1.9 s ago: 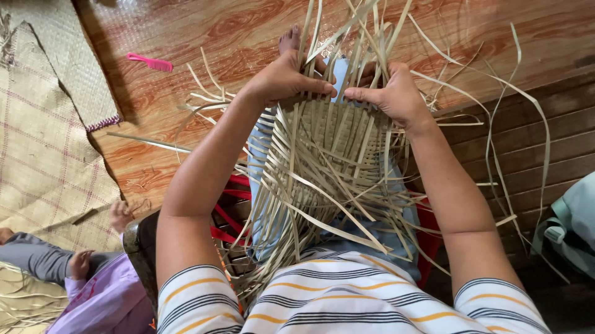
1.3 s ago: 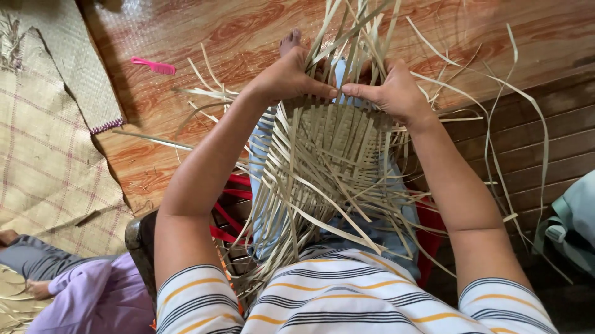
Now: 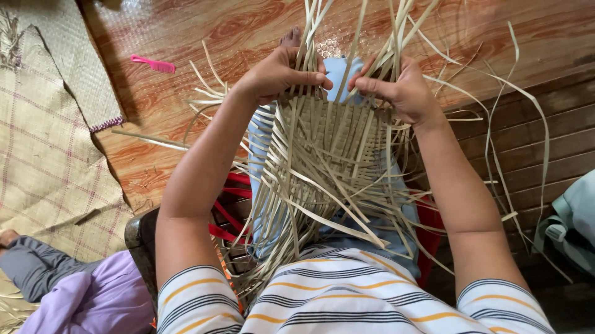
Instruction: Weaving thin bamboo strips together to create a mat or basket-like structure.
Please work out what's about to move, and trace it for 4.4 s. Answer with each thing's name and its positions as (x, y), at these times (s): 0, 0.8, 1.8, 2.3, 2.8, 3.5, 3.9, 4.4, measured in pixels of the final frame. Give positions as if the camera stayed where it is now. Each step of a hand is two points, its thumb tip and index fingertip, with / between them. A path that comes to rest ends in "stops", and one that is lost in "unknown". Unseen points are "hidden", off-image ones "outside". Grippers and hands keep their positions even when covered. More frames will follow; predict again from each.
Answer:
left hand: (321, 81)/(322, 73) (320, 81)/(321, 73) (272, 37)/(260, 34) (312, 86)/(309, 75) (307, 104)/(311, 89) (331, 108)/(328, 97) (330, 103)/(334, 97) (329, 102)/(336, 99)
right hand: (359, 85)/(365, 73) (360, 87)/(361, 76) (379, 48)/(430, 38) (382, 59)/(381, 47) (384, 57)/(381, 44) (379, 61)/(379, 48) (374, 89)/(375, 60) (373, 79)/(374, 58)

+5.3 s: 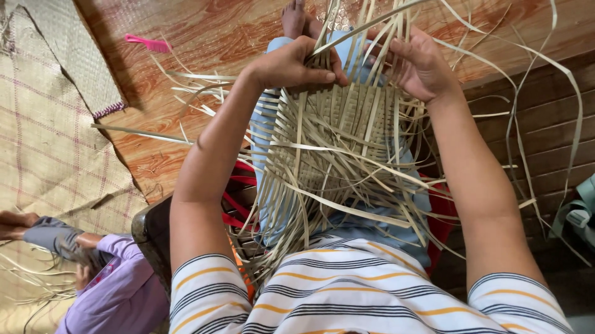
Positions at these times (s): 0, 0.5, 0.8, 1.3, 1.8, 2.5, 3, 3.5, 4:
left hand: (332, 82)/(338, 79) (307, 25)/(315, 36) (266, 12)/(265, 9) (276, 62)/outside (314, 36)/(320, 59) (344, 83)/(341, 82) (344, 78)/(337, 79) stops
right hand: (394, 46)/(380, 29) (412, 19)/(405, 35) (390, 36)/(401, 30) (368, 51)/(362, 43) (352, 61)/(356, 65) (363, 65)/(356, 62) (409, 105)/(387, 108) (375, 103)/(364, 95) (368, 93)/(369, 94)

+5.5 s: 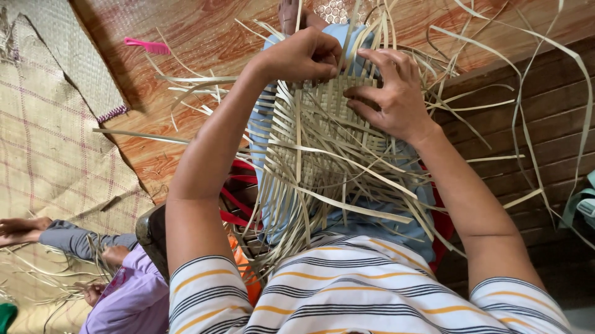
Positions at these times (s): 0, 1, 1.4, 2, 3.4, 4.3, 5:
left hand: (330, 74)/(333, 72) (333, 69)/(333, 67) (333, 68)/(333, 66) (329, 62)/(334, 68) (277, 64)/(302, 69) (287, 73)/(317, 80) (308, 82)/(319, 88)
right hand: (344, 102)/(350, 95) (343, 107)/(342, 101) (341, 116)/(340, 111) (340, 109)/(341, 104) stops

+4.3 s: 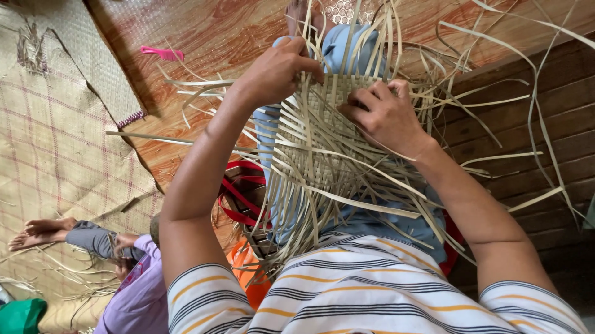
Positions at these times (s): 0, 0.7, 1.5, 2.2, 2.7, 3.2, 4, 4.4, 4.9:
left hand: (288, 73)/(320, 80) (311, 82)/(322, 88) (298, 85)/(318, 94) (286, 79)/(320, 86) (325, 84)/(335, 89) (317, 83)/(338, 85) (321, 63)/(338, 69) (332, 55)/(335, 39) (333, 61)/(333, 49)
right hand: (347, 110)/(342, 106) (347, 110)/(342, 106) (344, 112)/(341, 105) (349, 112)/(342, 106) (349, 115)/(344, 107) (348, 115)/(340, 105) (344, 116)/(346, 108) (422, 82)/(417, 75) (409, 62)/(405, 64)

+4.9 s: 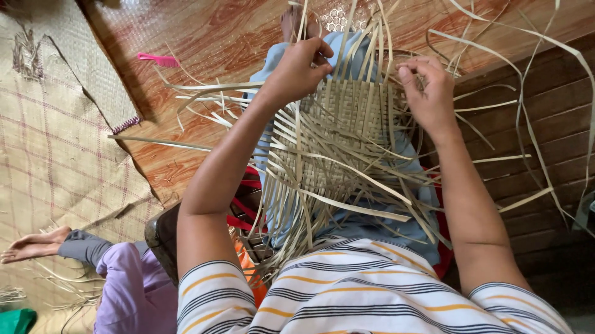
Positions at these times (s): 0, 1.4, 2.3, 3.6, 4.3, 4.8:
right hand: (401, 69)/(398, 71) (398, 86)/(383, 93) (347, 86)/(350, 83) (341, 105)/(333, 99) (391, 88)/(381, 96) (397, 88)/(365, 90)

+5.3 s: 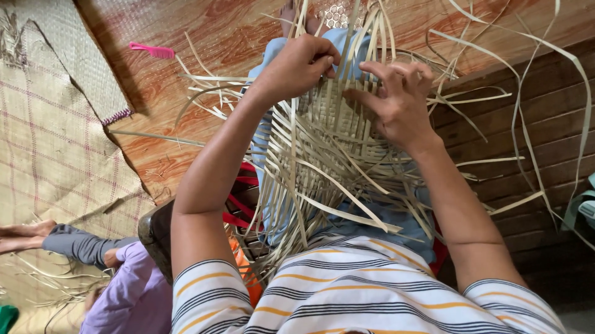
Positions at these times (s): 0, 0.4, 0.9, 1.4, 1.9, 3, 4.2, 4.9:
left hand: (328, 62)/(337, 66) (328, 62)/(337, 67) (265, 66)/(299, 61) (267, 74)/(295, 81) (268, 75)/(299, 82) (277, 65)/(299, 70) (333, 82)/(331, 62) (333, 88)/(336, 86)
right hand: (356, 90)/(345, 88) (335, 102)/(338, 89) (343, 94)/(337, 93) (358, 87)/(338, 91) (357, 86)/(338, 90) (367, 82)/(339, 89) (373, 66)/(357, 61) (383, 71)/(378, 70)

